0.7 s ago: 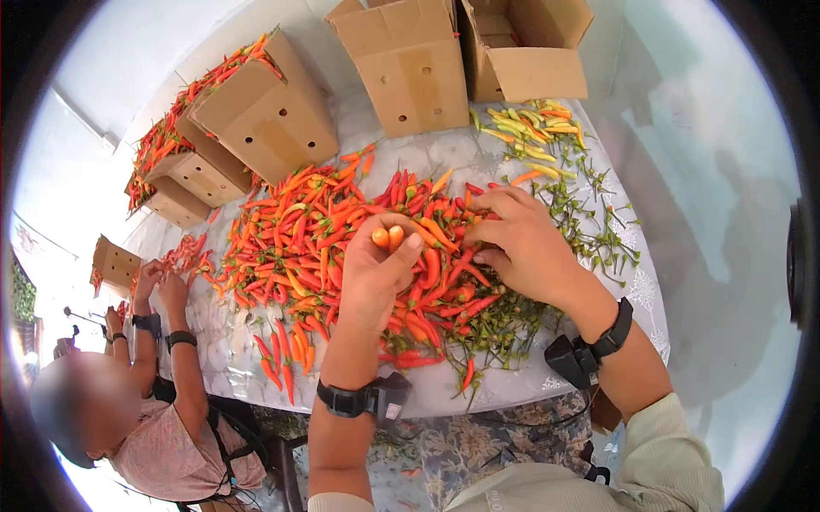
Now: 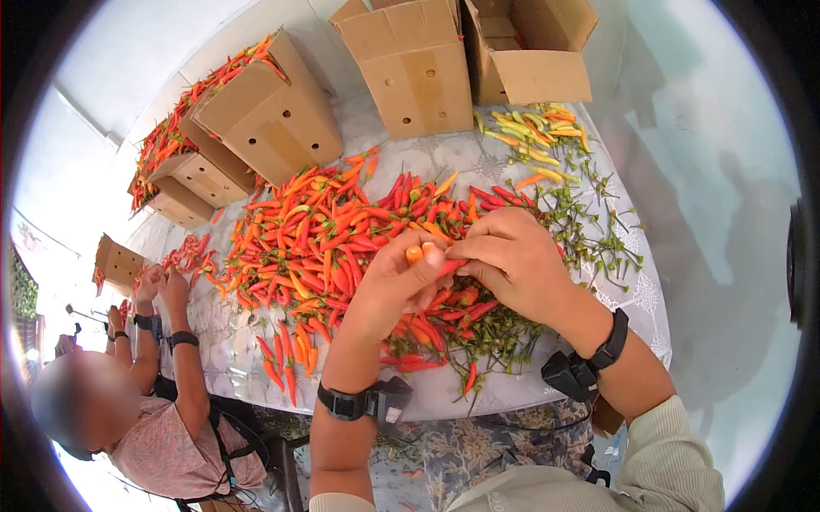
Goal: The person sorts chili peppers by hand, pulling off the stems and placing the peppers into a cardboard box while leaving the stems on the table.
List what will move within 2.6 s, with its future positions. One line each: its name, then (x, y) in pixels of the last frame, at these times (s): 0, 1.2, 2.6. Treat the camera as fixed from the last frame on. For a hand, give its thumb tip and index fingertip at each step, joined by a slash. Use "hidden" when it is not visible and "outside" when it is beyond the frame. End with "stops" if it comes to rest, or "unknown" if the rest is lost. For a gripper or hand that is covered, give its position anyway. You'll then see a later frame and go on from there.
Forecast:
left hand: (444, 255)/(445, 251) (450, 272)/(451, 262) (448, 262)/(442, 247)
right hand: (468, 270)/(462, 250) (468, 251)/(467, 254) (464, 255)/(473, 245)

